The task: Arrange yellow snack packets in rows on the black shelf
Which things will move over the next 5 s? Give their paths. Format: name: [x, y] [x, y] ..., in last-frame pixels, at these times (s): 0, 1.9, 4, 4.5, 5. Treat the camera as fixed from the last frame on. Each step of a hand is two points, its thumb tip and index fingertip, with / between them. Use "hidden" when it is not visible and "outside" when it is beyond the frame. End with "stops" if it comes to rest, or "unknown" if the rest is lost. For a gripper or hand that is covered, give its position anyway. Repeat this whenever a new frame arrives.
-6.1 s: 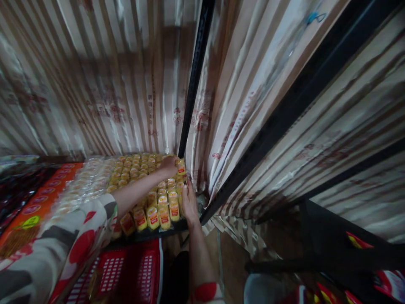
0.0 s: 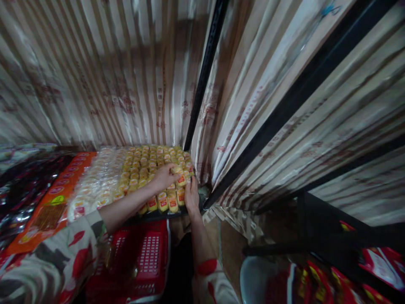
left hand: [179, 176]/[179, 173] [192, 168]/[194, 168] unknown

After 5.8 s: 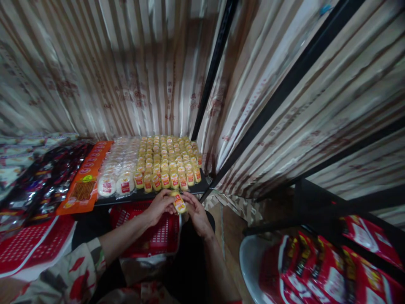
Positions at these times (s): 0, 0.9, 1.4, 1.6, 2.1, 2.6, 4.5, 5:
yellow snack packet with red label: [179, 203] [190, 174] [203, 157] [204, 160] [202, 161] [203, 163] stops
left hand: [177, 197]/[173, 194] [191, 176]/[193, 166] [202, 157]/[202, 154] [203, 159]/[206, 154] [201, 161]/[205, 159] [201, 163]/[202, 161] unknown
right hand: [184, 203]/[183, 193] [198, 175]/[199, 167] [195, 176]/[198, 170] [196, 177]/[198, 170] [202, 175]/[203, 168] [199, 174]/[202, 167] unknown

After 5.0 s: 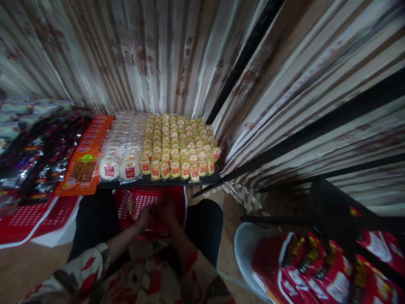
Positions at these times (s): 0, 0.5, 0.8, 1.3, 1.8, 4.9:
yellow snack packet with red label: hidden [174, 200] [181, 205] [196, 174] [218, 153] [217, 159]
right hand: [164, 204]/[160, 204] [176, 205]/[175, 193] [183, 202]/[182, 190] [212, 182]/[215, 170] [214, 175]/[214, 167] unknown

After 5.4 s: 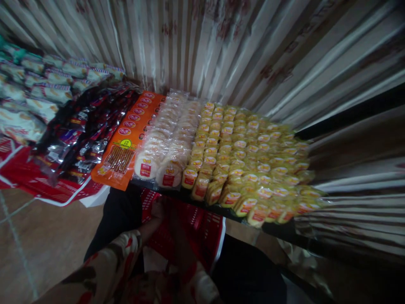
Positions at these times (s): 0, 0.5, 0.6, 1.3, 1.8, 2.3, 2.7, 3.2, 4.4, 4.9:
yellow snack packet with red label: hidden hidden hidden [224, 247] [277, 227] [320, 220] [317, 222] [318, 220] [312, 219] [312, 219]

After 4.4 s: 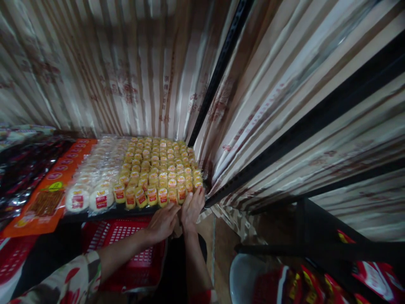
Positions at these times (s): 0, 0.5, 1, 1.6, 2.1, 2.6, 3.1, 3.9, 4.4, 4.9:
left hand: [174, 215]/[183, 209] [173, 221]/[179, 223] [170, 223]/[177, 225] [172, 223]/[177, 219] [173, 217]/[178, 208] [166, 219]/[173, 211] [157, 217]/[166, 203] [135, 210]/[141, 194] [137, 213]/[146, 197] [130, 217]/[137, 200]
right hand: [191, 195]/[200, 187] [190, 194]/[197, 185] [191, 199]/[197, 189] [186, 201]/[189, 192] [186, 203]/[189, 193] [180, 210]/[179, 198] [171, 212]/[170, 202] [155, 209]/[153, 196] [155, 208]/[152, 195] [155, 210]/[157, 195]

